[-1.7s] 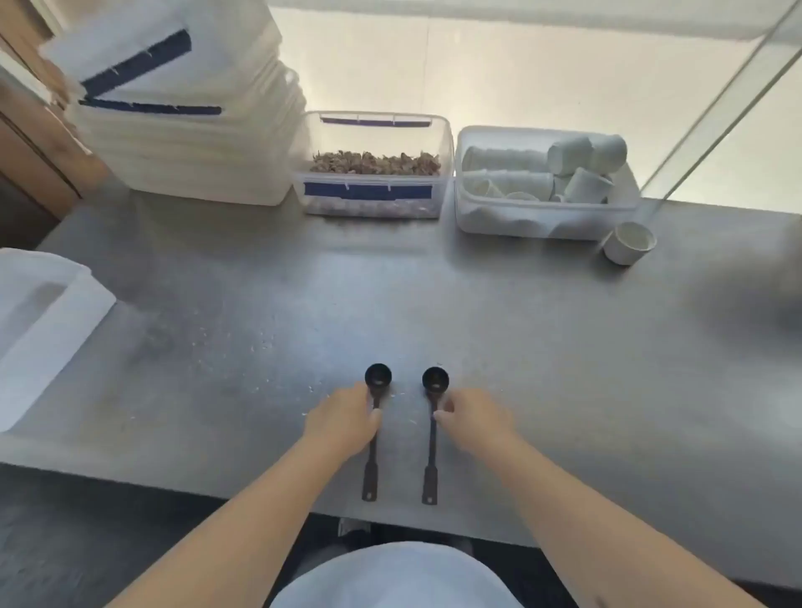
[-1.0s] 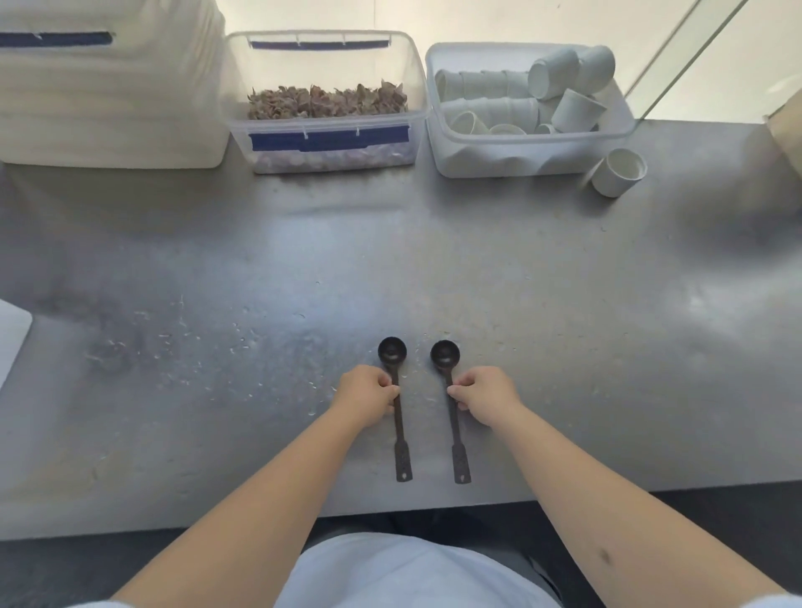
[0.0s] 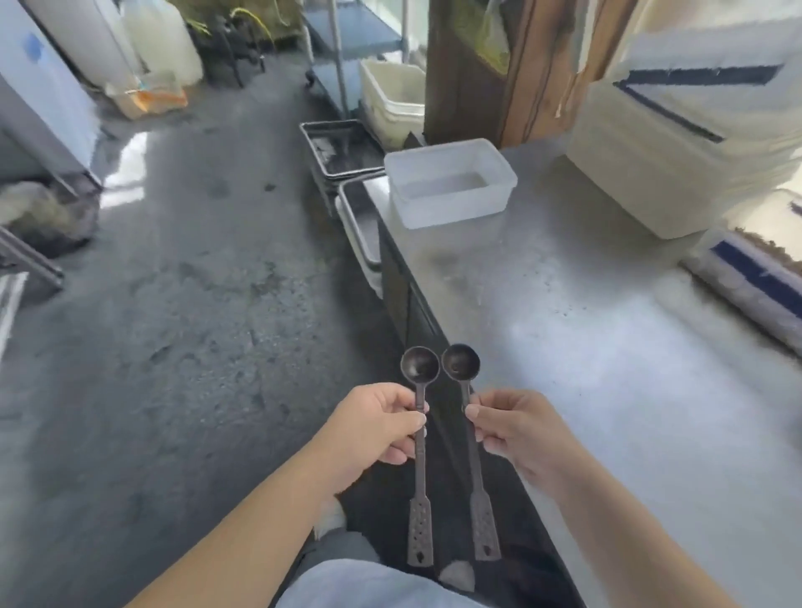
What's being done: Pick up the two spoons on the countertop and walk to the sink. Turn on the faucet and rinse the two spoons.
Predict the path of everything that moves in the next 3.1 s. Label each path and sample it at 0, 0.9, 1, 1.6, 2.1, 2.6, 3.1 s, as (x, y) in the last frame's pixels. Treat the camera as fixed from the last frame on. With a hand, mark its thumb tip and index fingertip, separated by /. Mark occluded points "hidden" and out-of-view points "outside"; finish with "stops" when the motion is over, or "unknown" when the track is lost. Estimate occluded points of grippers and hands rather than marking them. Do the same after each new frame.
dark long-handled measuring spoon: (420, 454) outside outside outside outside outside outside
dark long-handled measuring spoon: (472, 451) outside outside outside outside outside outside
left hand: (420, 418)/(427, 415) outside outside outside outside outside outside
right hand: (461, 410)/(464, 425) outside outside outside outside outside outside

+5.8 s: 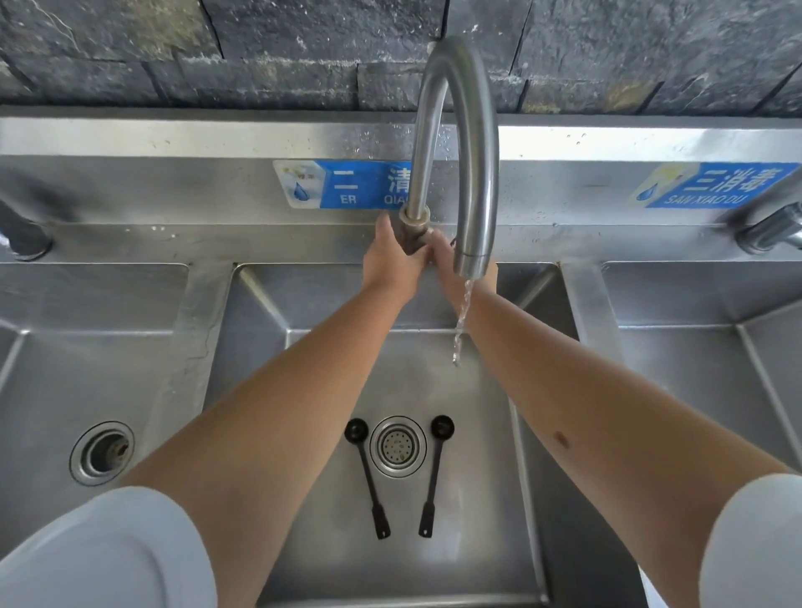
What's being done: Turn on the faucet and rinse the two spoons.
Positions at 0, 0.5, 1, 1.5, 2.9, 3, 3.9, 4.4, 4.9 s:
dark long-handled measuring spoon: (435, 476) (434, 472) (428, 505) (459, 550) (456, 373) (454, 362) (458, 528) (463, 491) (458, 382)
left hand: (427, 239)/(392, 222) (435, 453)/(440, 452) (425, 487)/(430, 484) (444, 474)/(460, 459) (445, 334)/(459, 329) (441, 316)/(454, 312) (447, 473)/(458, 471) (447, 446)/(459, 433) (436, 340)/(452, 323)
right hand: (436, 233)/(438, 261) (443, 457)/(434, 467) (429, 486)/(428, 494) (454, 516)/(446, 520) (435, 362)/(423, 361) (429, 345)/(420, 347) (441, 519)/(435, 501) (457, 494)/(446, 471) (442, 381)/(429, 355)

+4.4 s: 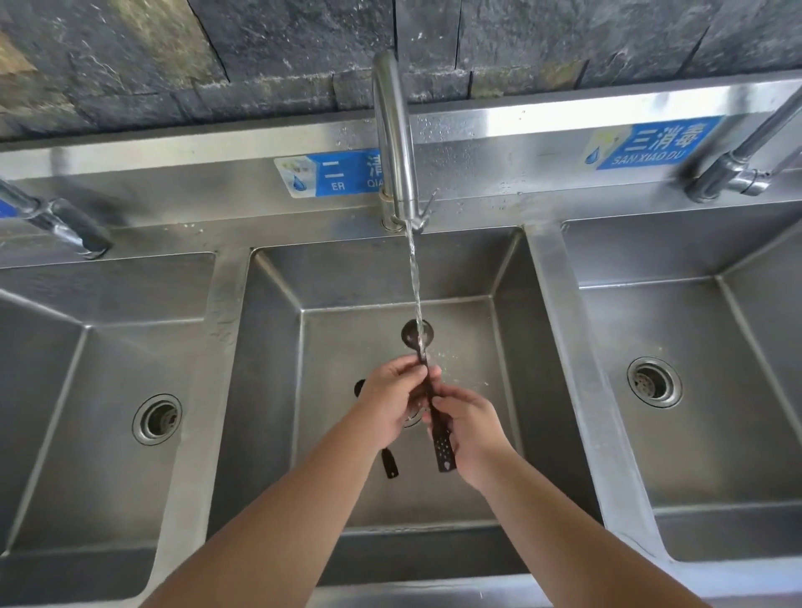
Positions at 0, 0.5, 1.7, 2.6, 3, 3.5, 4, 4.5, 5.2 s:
dark long-handled measuring spoon: (385, 451) (385, 451) (385, 451) (385, 451) (385, 451) (385, 451) (385, 451) (385, 451) (373, 428)
dark long-handled measuring spoon: (431, 395) (414, 303) (468, 474) (712, 416) (658, 451) stops
left hand: (425, 373)/(435, 362) (407, 285)/(417, 270) (475, 462)/(475, 455) (709, 408)/(729, 406) (665, 449)/(667, 447) (657, 444)/(649, 439) (678, 388)/(658, 352) (423, 440)/(404, 427) (371, 424)/(373, 424)
right hand: (433, 407)/(423, 389) (413, 316)/(402, 298) (457, 482)/(459, 473) (711, 425)/(717, 429) (669, 453)/(662, 448) (665, 458)/(660, 453) (681, 393)/(683, 363) (425, 444)/(427, 421) (374, 430)/(372, 433)

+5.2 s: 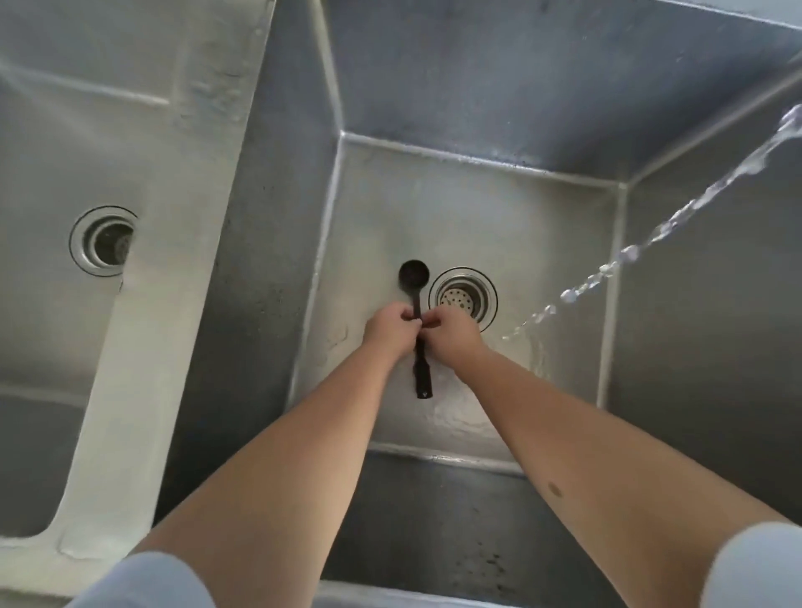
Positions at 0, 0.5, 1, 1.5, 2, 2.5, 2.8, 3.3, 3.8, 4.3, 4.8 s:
dark long-handled measuring spoon: (419, 328) (498, 391) (614, 412) (625, 376) (604, 319) (646, 270) (682, 209) outside (720, 197) (651, 383) (714, 244)
left hand: (419, 323)/(421, 324) (497, 374)/(498, 373) (580, 292)/(567, 266) (602, 273)/(632, 254) (614, 214)/(647, 196) (688, 138)/(686, 180) (717, 156)/(763, 144) outside (737, 176)/(786, 167) (646, 307)/(664, 283) (707, 113)/(759, 70)
right hand: (423, 333)/(417, 335) (502, 394)/(492, 389) (630, 410)/(618, 406) (645, 385)/(633, 370) (604, 326)/(600, 309) (644, 281)/(637, 258) (669, 213)/(673, 187) outside (718, 200)/(697, 182) (648, 381)/(631, 380) (706, 252)/(695, 242)

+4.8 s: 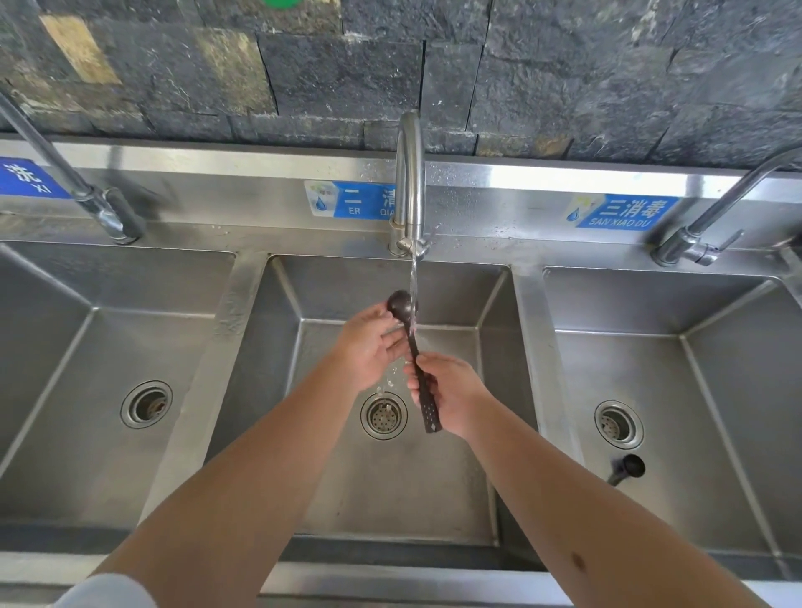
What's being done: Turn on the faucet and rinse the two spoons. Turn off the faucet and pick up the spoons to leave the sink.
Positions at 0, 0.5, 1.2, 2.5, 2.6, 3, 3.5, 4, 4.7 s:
dark long-handled measuring spoon: (416, 361) (408, 300) (412, 396) (603, 436) (629, 434) (614, 445) (572, 453) (588, 446) (585, 427)
left hand: (396, 320)/(406, 308) (392, 264)/(393, 240) (400, 369)/(393, 358) (601, 427)/(602, 412) (629, 424)/(628, 410) (616, 440)/(620, 435) (574, 449)/(571, 445) (598, 437)/(582, 434) (501, 414)/(470, 367)
right hand: (413, 365)/(405, 361) (407, 302)/(393, 301) (410, 406)/(401, 400) (603, 442)/(605, 437) (630, 442)/(631, 437) (620, 447)/(618, 448) (585, 451)/(580, 457) (605, 446)/(593, 448) (513, 444)/(523, 389)

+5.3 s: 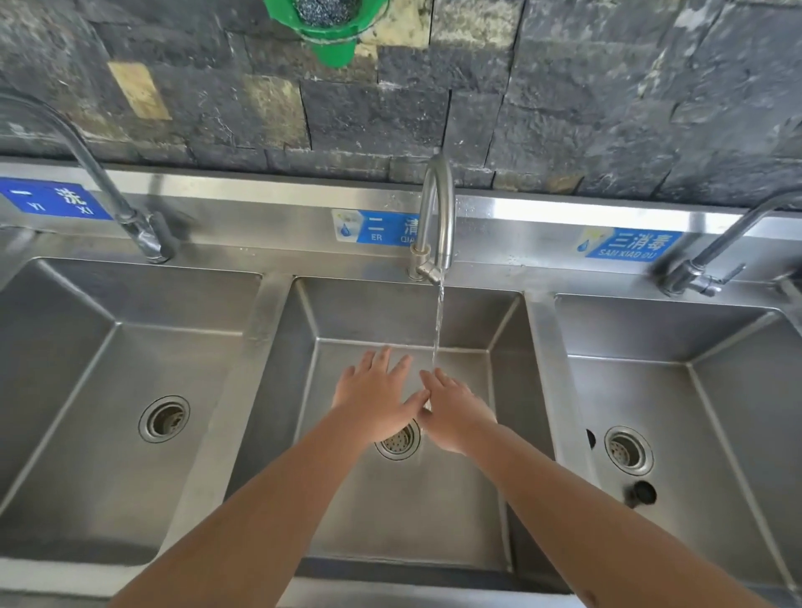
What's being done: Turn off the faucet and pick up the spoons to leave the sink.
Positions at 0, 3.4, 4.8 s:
dark long-handled measuring spoon: (591, 441) (591, 441) (577, 477)
dark long-handled measuring spoon: (633, 503) (633, 503) (618, 518)
left hand: (424, 390)/(407, 350) (541, 495)/(512, 433) (605, 477)/(588, 474)
right hand: (419, 402)/(423, 370) (530, 496)/(554, 446) (620, 506)/(619, 509)

